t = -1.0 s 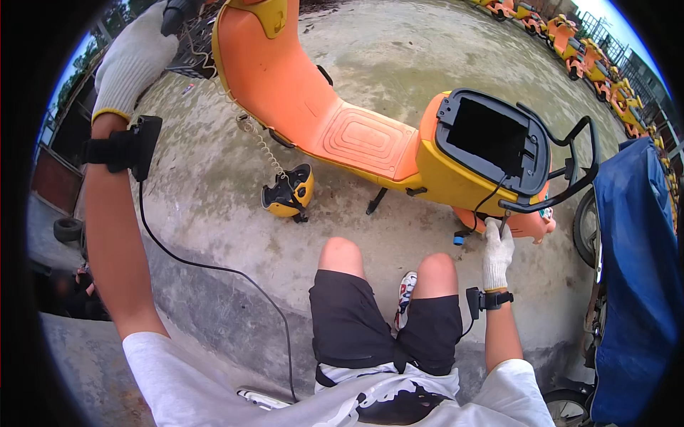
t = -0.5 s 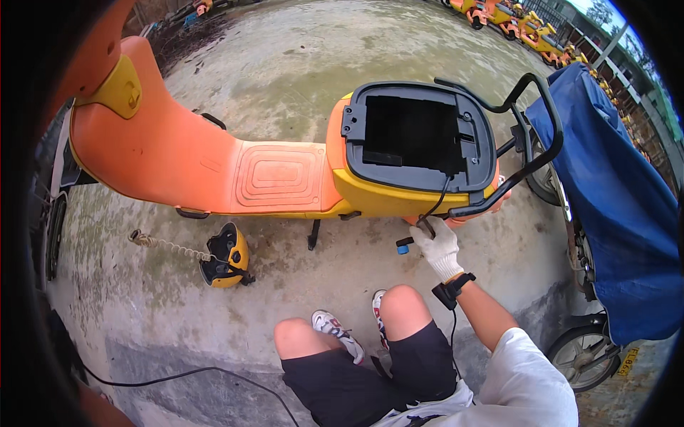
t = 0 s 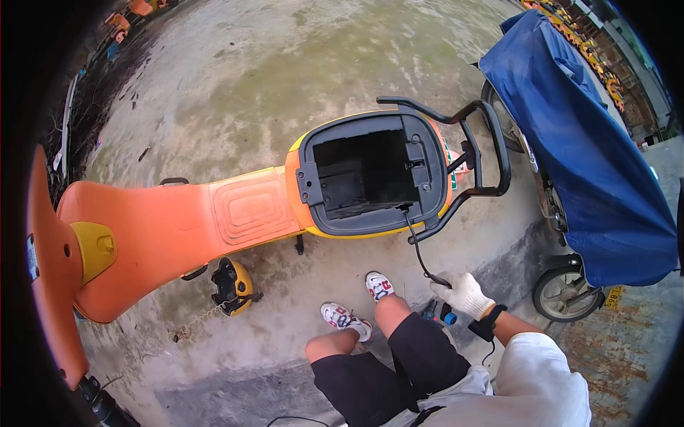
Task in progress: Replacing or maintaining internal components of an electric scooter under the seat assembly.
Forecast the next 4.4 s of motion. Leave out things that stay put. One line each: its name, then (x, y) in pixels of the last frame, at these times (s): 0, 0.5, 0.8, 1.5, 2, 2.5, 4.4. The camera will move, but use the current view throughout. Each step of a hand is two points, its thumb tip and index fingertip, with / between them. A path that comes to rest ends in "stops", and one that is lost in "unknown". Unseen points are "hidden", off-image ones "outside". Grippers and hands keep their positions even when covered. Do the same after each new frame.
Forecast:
orange and yellow electric scooter: (252, 211) (252, 211) (252, 211) (252, 211) (243, 217) (262, 212) (285, 192)
black battery cable with blue connector: (440, 286) (423, 194) (371, 137) (347, 192) hidden hidden hidden
right hand: (436, 287)/(440, 283) (443, 180)/(431, 190) (370, 153)/(378, 164) (351, 200)/(361, 200) unknown

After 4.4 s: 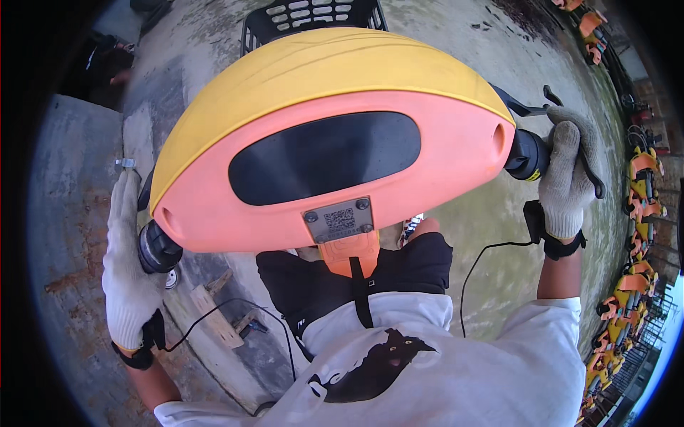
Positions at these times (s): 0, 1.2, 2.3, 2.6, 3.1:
orange and yellow electric scooter: (347, 240) (339, 189) (342, 198) (348, 197) (359, 202)
metal socket wrench: (577, 144) (554, 134) (546, 141) (558, 152) (519, 143)
left hand: (160, 241)/(131, 183) (176, 230)/(152, 201) (163, 224)/(143, 185) (157, 233)/(137, 192) (139, 210)/(128, 175)
right hand: (563, 122)/(551, 109) (545, 123)/(541, 122) (544, 138)/(543, 137) (551, 140)/(553, 140) (521, 161)/(523, 155)

